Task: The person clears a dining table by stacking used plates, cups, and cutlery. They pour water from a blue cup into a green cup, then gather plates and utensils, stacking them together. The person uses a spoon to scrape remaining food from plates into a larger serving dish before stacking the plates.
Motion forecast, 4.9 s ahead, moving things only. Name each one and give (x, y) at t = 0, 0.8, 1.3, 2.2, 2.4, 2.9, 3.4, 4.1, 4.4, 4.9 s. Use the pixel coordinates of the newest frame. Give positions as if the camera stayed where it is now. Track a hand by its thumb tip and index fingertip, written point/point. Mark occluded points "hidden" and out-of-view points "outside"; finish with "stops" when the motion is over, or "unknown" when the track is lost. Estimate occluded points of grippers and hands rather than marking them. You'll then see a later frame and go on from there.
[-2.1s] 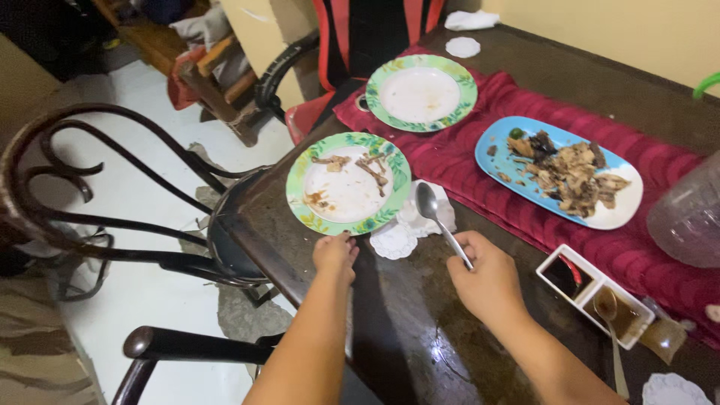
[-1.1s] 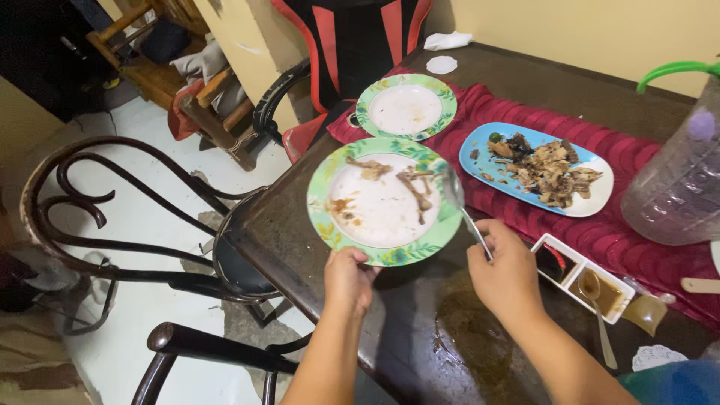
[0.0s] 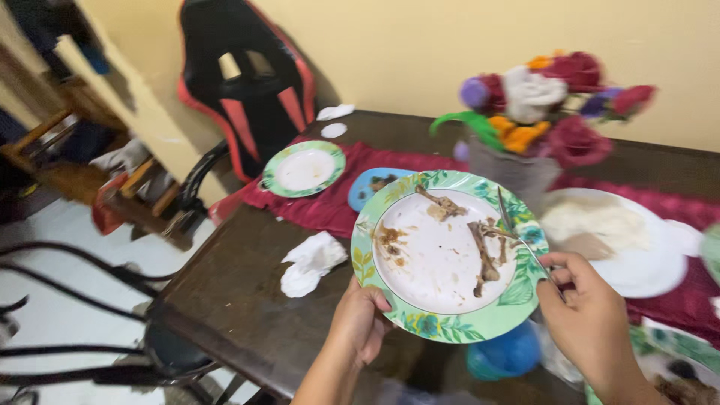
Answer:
green leaf-rimmed plate: (448, 255) (689, 351) (673, 390) (643, 400) (647, 399) (645, 383) (646, 385) (636, 368) (628, 360) (640, 382)
metal spoon: (522, 237) outside outside (649, 388) (688, 403) outside outside outside outside outside
left hand: (385, 306)/(382, 261) (603, 389)/(612, 366) outside/(592, 360) outside/(579, 363) (583, 403)/(582, 363) (597, 404)/(592, 358) (591, 399)/(589, 357) (590, 382)/(588, 342) (579, 371)/(581, 332) (588, 384)/(590, 345)
right hand: (542, 286)/(542, 265) outside outside outside outside outside outside outside outside outside

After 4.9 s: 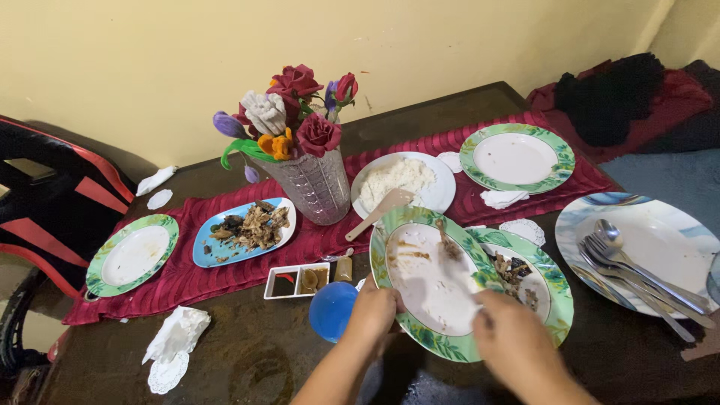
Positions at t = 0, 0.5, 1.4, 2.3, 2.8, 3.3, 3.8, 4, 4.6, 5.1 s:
green leaf-rimmed plate: (436, 281) (437, 288) (437, 288) (434, 270) (425, 252) (425, 253) (431, 249) (425, 241) (430, 253) (439, 267)
metal spoon: (462, 276) (446, 266) (439, 270) (466, 282) (449, 287) (492, 295) (432, 300) (475, 318) (507, 284) (446, 222)
left hand: (400, 305)/(397, 274) (408, 311)/(403, 279) (400, 300)/(396, 266) (397, 280)/(398, 255) (389, 267)/(388, 247) (390, 267)/(390, 245) (392, 261)/(396, 238) (387, 256)/(389, 237) (391, 263)/(393, 244) (402, 276)/(404, 254)
right hand: (477, 315)/(477, 296) (458, 301)/(460, 289) (453, 299)/(453, 281) (477, 315)/(477, 303) (462, 320)/(460, 303) (499, 318)/(503, 317) (453, 338)/(447, 315) (477, 331)/(476, 312) (517, 311)/(520, 295) (459, 256)/(462, 239)

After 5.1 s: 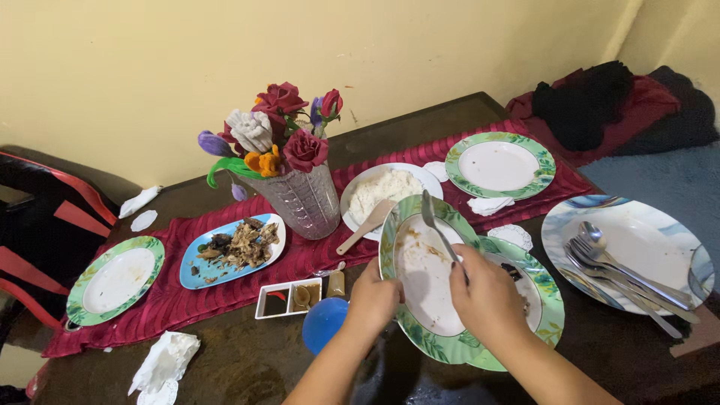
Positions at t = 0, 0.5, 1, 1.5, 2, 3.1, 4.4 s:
green leaf-rimmed plate: (434, 278) (420, 264) (409, 249) (431, 258) (456, 259) (509, 159) (517, 129)
metal spoon: (440, 233) (504, 281) (498, 289) (510, 279) (526, 253) (540, 164) (519, 162)
left hand: (397, 289)/(398, 265) (386, 280)/(388, 256) (374, 269)/(372, 243) (385, 280)/(388, 265) (404, 287)/(408, 279) (452, 214)/(436, 204) (490, 190)/(465, 168)
right hand: (454, 267)/(456, 250) (509, 306)/(510, 299) (510, 320)/(514, 303) (523, 302)/(529, 281) (531, 277)/(538, 261) (559, 182)/(561, 172) (531, 179)/(536, 171)

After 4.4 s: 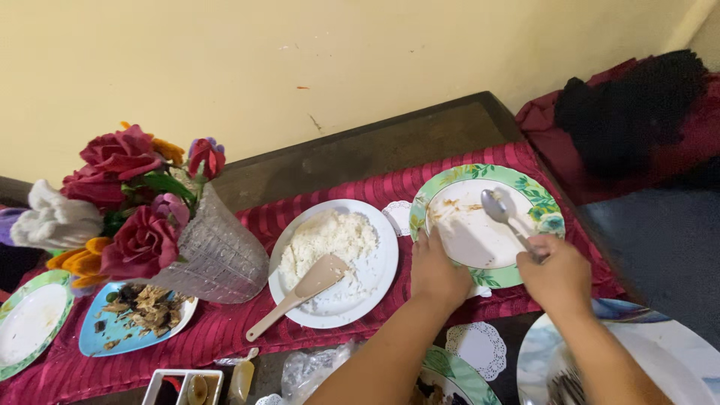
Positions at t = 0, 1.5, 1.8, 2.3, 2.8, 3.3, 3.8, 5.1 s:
green leaf-rimmed plate: (486, 225) outside outside hidden hidden hidden hidden hidden
metal spoon: (511, 224) (175, 360) (92, 371) (31, 397) (50, 363) (61, 333) (76, 312) (42, 316)
green leaf-rimmed plate: (28, 322) (28, 322) (28, 322) (28, 322) (28, 322) (28, 322) (28, 322) outside
left hand: (461, 267)/(432, 228) outside/(75, 392) outside outside outside (16, 373)/(20, 367) (75, 340)/(80, 340) (12, 398)/(16, 388)
right hand: (523, 254)/(533, 240) (206, 397)/(209, 361) outside/(131, 371) outside/(62, 389) (79, 380)/(76, 355) (85, 344)/(86, 327) (95, 321)/(96, 310) (64, 326)/(64, 311)

